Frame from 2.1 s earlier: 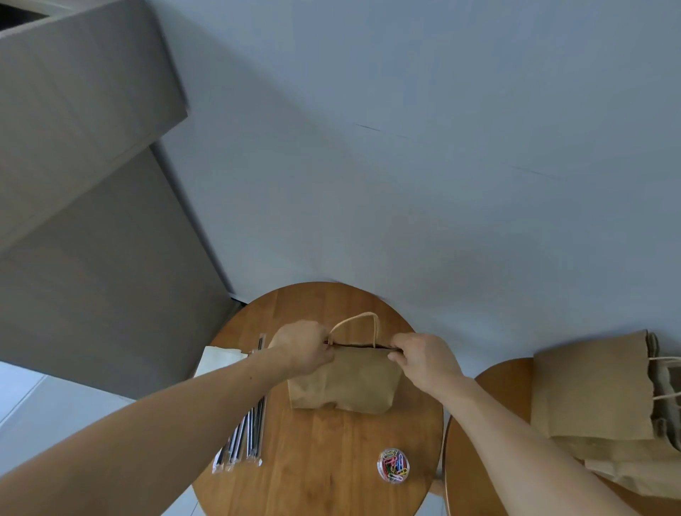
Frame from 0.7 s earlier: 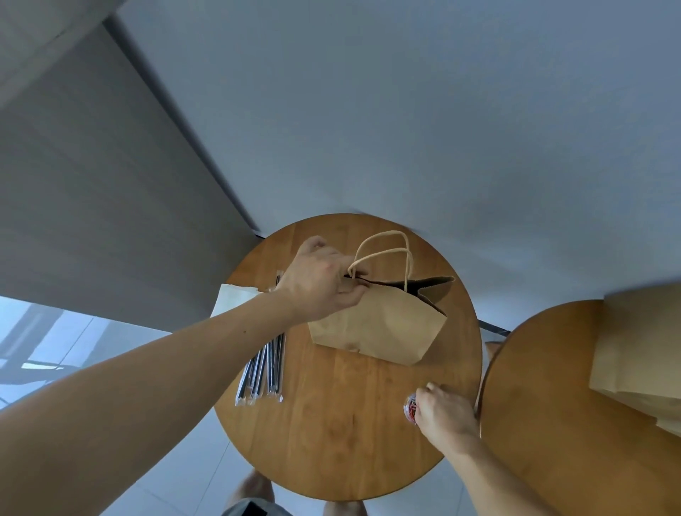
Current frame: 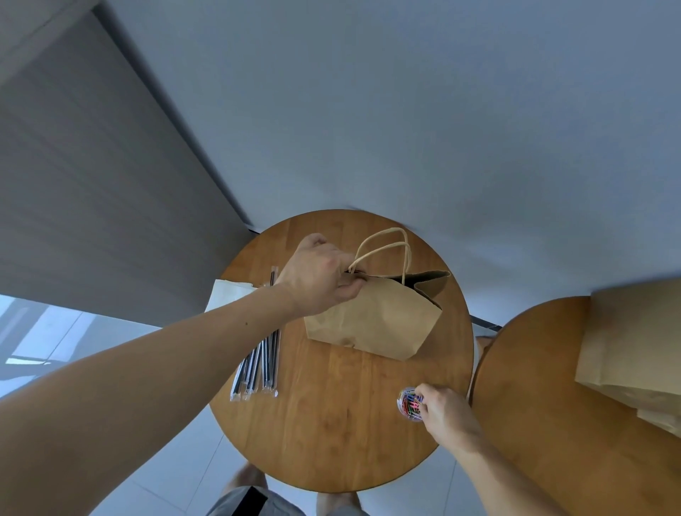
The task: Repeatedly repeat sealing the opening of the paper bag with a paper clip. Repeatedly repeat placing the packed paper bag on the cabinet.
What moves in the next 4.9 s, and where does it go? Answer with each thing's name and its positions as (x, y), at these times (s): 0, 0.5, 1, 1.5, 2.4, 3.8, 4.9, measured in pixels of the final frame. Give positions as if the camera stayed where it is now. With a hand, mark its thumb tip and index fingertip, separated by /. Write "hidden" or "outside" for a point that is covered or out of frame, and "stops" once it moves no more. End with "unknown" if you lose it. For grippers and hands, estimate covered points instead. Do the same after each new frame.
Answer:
brown paper bag: (373, 315) (361, 313) (358, 318) (357, 317) (359, 312) hidden hidden
small yellow paper clip: hidden (378, 328) (375, 275) (372, 267) (372, 276) hidden hidden
left hand: (363, 274)/(361, 276) (363, 271)/(364, 277) (364, 271)/(369, 273) (363, 264)/(347, 277) (349, 274)/(353, 249) outside unknown
right hand: (421, 401)/(416, 391) (380, 335)/(382, 337) (382, 275)/(381, 262) (375, 266)/(369, 261) (400, 268)/(415, 248) outside/(40, 16) unknown

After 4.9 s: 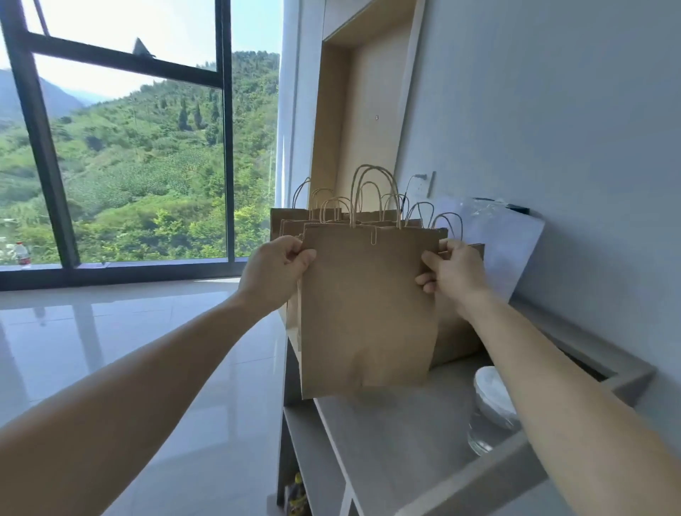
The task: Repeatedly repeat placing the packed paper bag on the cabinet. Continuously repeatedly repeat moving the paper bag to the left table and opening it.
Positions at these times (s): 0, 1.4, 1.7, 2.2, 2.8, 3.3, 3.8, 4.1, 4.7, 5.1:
brown paper bag: (368, 309) (352, 319) (351, 305) stops
small yellow paper clip: (373, 236) (360, 258) stops
left hand: (311, 251)/(306, 264) (311, 274)/(306, 285) (319, 282)/(323, 246) (457, 362)/(461, 330) unknown
right hand: (426, 253)/(429, 249) (404, 259)/(399, 250) (402, 257)/(409, 242) (486, 368)/(508, 342) unknown

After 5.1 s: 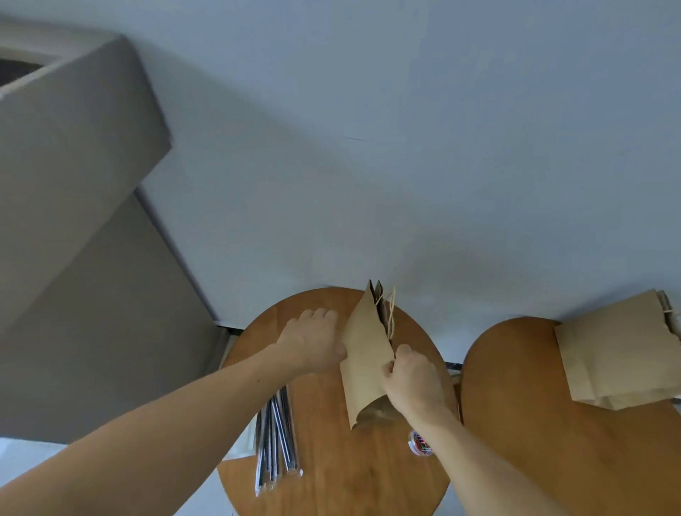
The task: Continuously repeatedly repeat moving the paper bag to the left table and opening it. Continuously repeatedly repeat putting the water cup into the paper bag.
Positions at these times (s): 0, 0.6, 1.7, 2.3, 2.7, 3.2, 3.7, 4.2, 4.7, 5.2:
brown paper bag: (368, 356) (355, 367) (381, 356) (372, 367) stops
clear lidded water cup: outside outside outside outside outside outside outside outside outside (354, 201)
left hand: (344, 344)/(333, 321) (360, 387)/(344, 345) (339, 355)/(329, 374) (330, 328)/(312, 302) (201, 228)/(176, 202) outside outside outside outside (289, 217)/(278, 175)
right hand: (391, 360)/(397, 368) (368, 371)/(386, 359) (408, 362)/(419, 370) (407, 337)/(403, 310) (272, 230)/(270, 199) outside outside outside outside (345, 203)/(346, 132)

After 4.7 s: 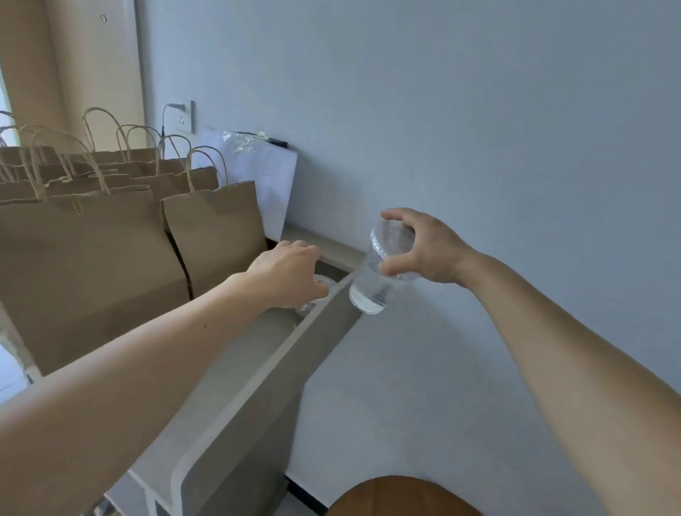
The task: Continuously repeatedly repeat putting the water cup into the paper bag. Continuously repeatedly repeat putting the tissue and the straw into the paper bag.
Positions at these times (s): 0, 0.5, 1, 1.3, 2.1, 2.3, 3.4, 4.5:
clear lidded water cup: (381, 268) (544, 425) outside (547, 506) outside outside outside outside
left hand: (324, 280)/(320, 253) (484, 418)/(470, 377) outside outside outside outside outside outside
right hand: (380, 267)/(381, 214) (545, 428)/(536, 366) outside/(553, 461) (551, 515)/(540, 455) outside outside/(520, 515) outside outside

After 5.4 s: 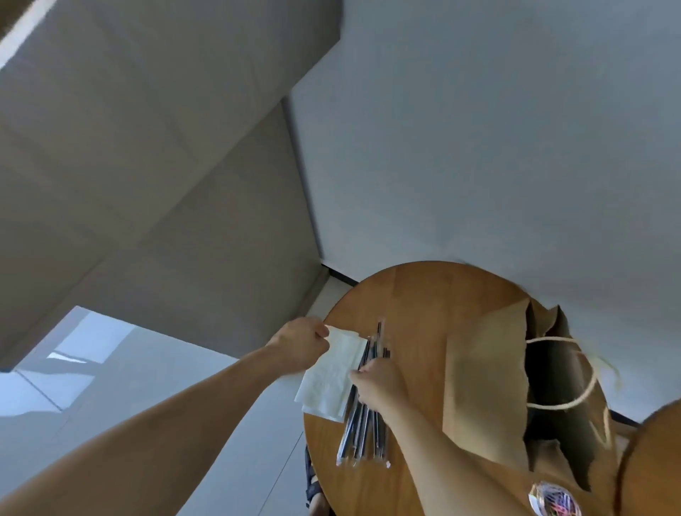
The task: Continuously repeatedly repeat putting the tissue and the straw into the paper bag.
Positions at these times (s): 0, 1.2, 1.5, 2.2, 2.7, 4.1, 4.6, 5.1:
brown paper bag: (516, 394) (516, 394) (516, 394) (516, 394) (516, 394) (520, 403) (529, 400) (526, 392)
white folded tissue: (331, 371) (350, 362) (350, 354) (356, 345) (429, 288) (624, 275) (543, 386) (502, 401)
wrapped black straw: hidden hidden (385, 402) (396, 374) (426, 308) (613, 286) (550, 393) (516, 413)
left hand: (321, 339)/(329, 332) (354, 338)/(348, 335) (346, 341)/(347, 340) (348, 328)/(352, 324) (431, 270)/(433, 270) (529, 389)/(506, 382) (498, 379)/(502, 397) (484, 378)/(486, 393)
right hand: (353, 373)/(365, 386) (353, 358)/(368, 357) (381, 367)/(387, 380) (393, 383)/(393, 399) (414, 330)/(420, 337) (613, 269)/(613, 276) (548, 373)/(559, 382) (504, 377)/(505, 381)

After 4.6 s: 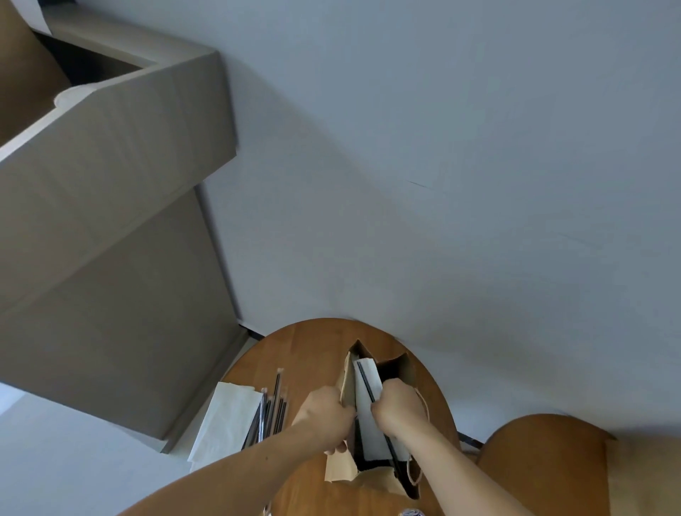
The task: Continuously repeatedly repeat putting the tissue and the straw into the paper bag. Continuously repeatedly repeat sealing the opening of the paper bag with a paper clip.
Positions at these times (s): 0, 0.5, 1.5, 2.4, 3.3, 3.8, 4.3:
brown paper bag: (372, 426) (372, 420) (371, 410) (384, 431) stops
white folded tissue: (372, 410) (357, 431) hidden hidden hidden hidden hidden
wrapped black straw: (378, 415) (368, 440) hidden hidden hidden hidden hidden
left hand: (342, 407)/(344, 421) (334, 408)/(334, 420) (388, 449)/(383, 435) (379, 402)/(381, 406) (380, 392)/(376, 398) stops
right hand: (381, 400)/(382, 404) (362, 411)/(361, 414) (386, 410)/(364, 423) (417, 408)/(414, 404) outside outside outside

